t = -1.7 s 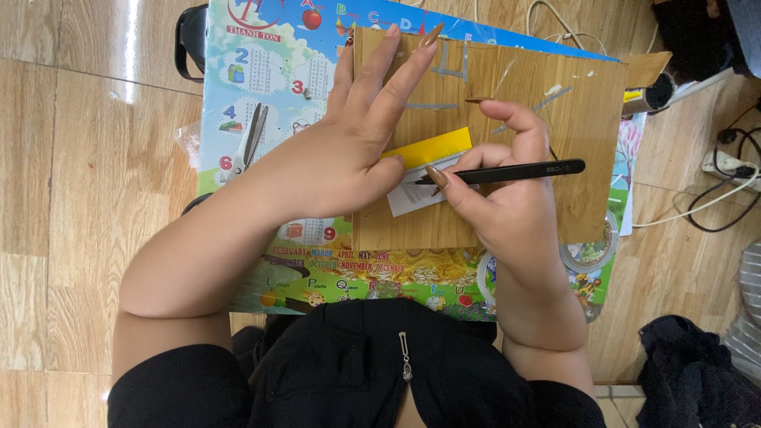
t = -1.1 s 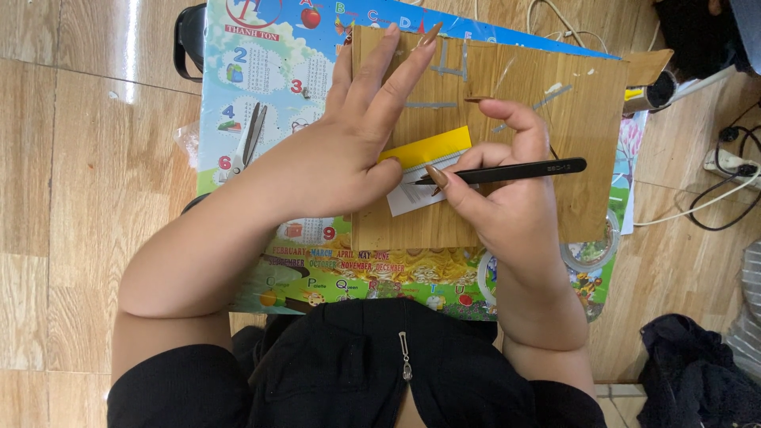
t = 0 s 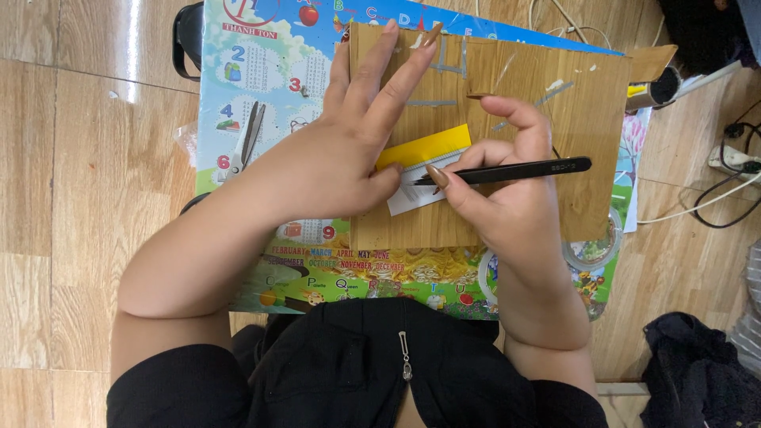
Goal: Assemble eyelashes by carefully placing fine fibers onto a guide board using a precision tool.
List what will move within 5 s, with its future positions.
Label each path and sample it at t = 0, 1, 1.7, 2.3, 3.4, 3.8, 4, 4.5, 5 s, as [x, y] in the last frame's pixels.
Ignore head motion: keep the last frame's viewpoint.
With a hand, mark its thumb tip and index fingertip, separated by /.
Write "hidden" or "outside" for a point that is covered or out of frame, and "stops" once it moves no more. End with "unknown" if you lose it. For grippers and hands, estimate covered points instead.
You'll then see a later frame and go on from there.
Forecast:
black precision tweezers: [504, 172] [617, 155] [534, 173] [508, 186] [507, 189] [508, 189] [508, 189] [517, 189] [658, 147]
left hand: [390, 168]/[425, 52] [397, 151]/[437, 42] [395, 149]/[434, 47] [420, 136]/[427, 47] [390, 162]/[429, 52] [391, 165]/[430, 54] [394, 168]/[429, 55] [398, 168]/[430, 52] [404, 161]/[435, 53]
right hand: [434, 171]/[480, 107] [565, 126]/[649, 87] [468, 162]/[522, 108] [449, 180]/[499, 124] [445, 182]/[493, 129] [447, 181]/[494, 130] [444, 180]/[492, 130] [450, 180]/[504, 129] [590, 118]/[706, 62]

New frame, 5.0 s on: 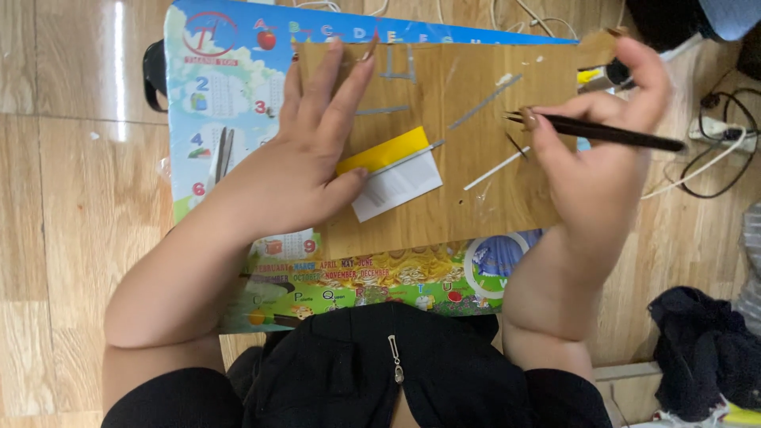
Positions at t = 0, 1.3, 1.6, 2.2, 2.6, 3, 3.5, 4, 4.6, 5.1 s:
black precision tweezers: [594, 131] [468, 174] [461, 172] [456, 169] [456, 168] [456, 168] [456, 169] [456, 170] [590, 116] [575, 114]
right hand: [530, 110]/[621, 46] [405, 176]/[448, 108] [399, 176]/[440, 102] [393, 174]/[433, 100] [394, 174]/[432, 99] [394, 174]/[433, 101] [394, 176]/[430, 104] [393, 176]/[432, 103] [537, 96]/[626, 37] [527, 103]/[610, 35]

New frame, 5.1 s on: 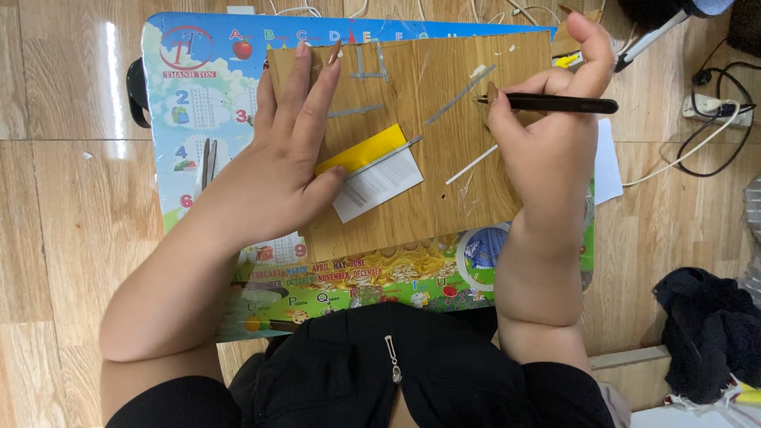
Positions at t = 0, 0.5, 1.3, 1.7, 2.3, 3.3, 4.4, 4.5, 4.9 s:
black precision tweezers: [547, 102] [558, 113] [435, 159] [434, 159] [432, 160] [434, 161] [427, 189] [426, 189] [494, 180]
left hand: [335, 166]/[336, 64] [336, 163]/[334, 64] [330, 163]/[328, 69] [329, 165]/[326, 68] [328, 167]/[328, 67] [344, 180]/[332, 73] [327, 174]/[331, 78] [326, 173]/[331, 77] [330, 167]/[332, 74]
right hand: [500, 94]/[572, 21] [495, 102]/[568, 35] [373, 172]/[409, 90] [373, 169]/[407, 92] [369, 171]/[403, 94] [372, 171]/[403, 98] [372, 187]/[398, 148] [371, 188]/[398, 148] [431, 168]/[473, 127]

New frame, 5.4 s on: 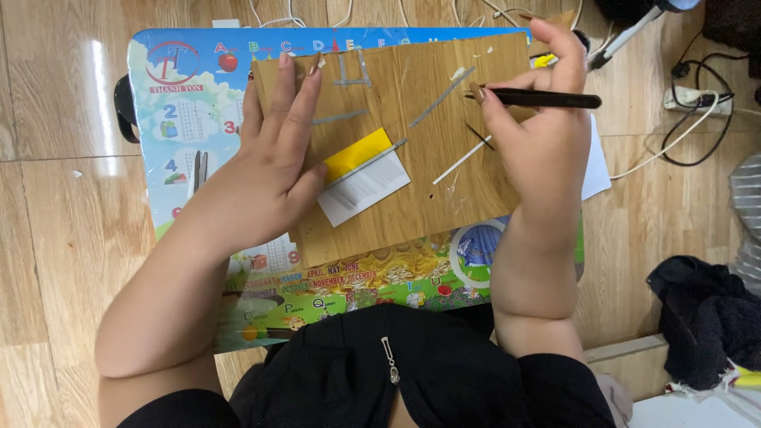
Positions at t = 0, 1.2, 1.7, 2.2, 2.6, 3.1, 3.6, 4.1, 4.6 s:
black precision tweezers: [533, 97] [512, 138] [432, 167] [426, 166] stops
left hand: [318, 162]/[318, 73] [319, 161]/[318, 73] [318, 172]/[315, 81] [314, 174]/[314, 82] [314, 176]/[314, 85] [315, 176]/[313, 86] [314, 177]/[314, 85] [319, 179]/[315, 87] [330, 183]/[320, 90]
right hand: [485, 93]/[535, 29] [437, 141]/[502, 69] [378, 177]/[416, 92] [366, 178]/[403, 93] [368, 179]/[403, 93] [370, 178]/[403, 95] stops

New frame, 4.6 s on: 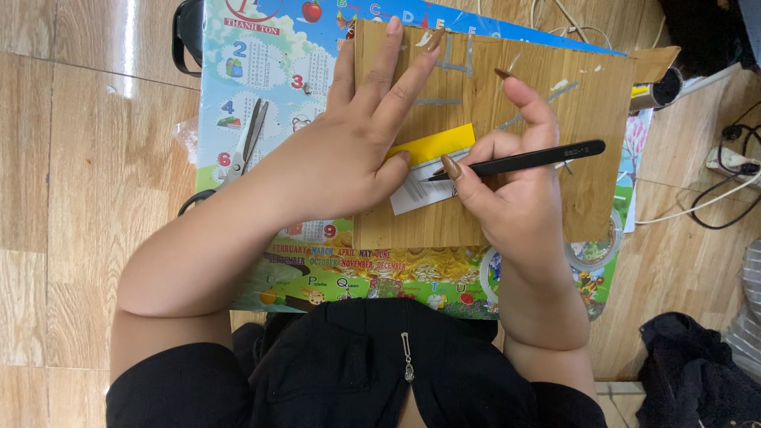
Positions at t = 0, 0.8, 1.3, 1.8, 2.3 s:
right hand: [447, 161]/[508, 84] [448, 161]/[506, 86] [444, 165]/[488, 110] [441, 169]/[473, 139] [442, 169]/[473, 139]

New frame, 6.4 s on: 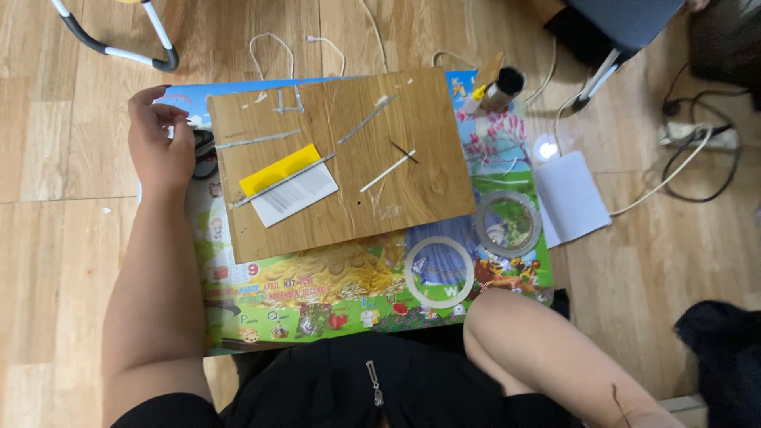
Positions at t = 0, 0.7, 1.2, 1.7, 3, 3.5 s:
black precision tweezers: hidden hidden [520, 173] [480, 190] [484, 198] [482, 200]
left hand: [175, 121]/[160, 90] [176, 112]/[166, 87] [174, 108]/[193, 121] stops

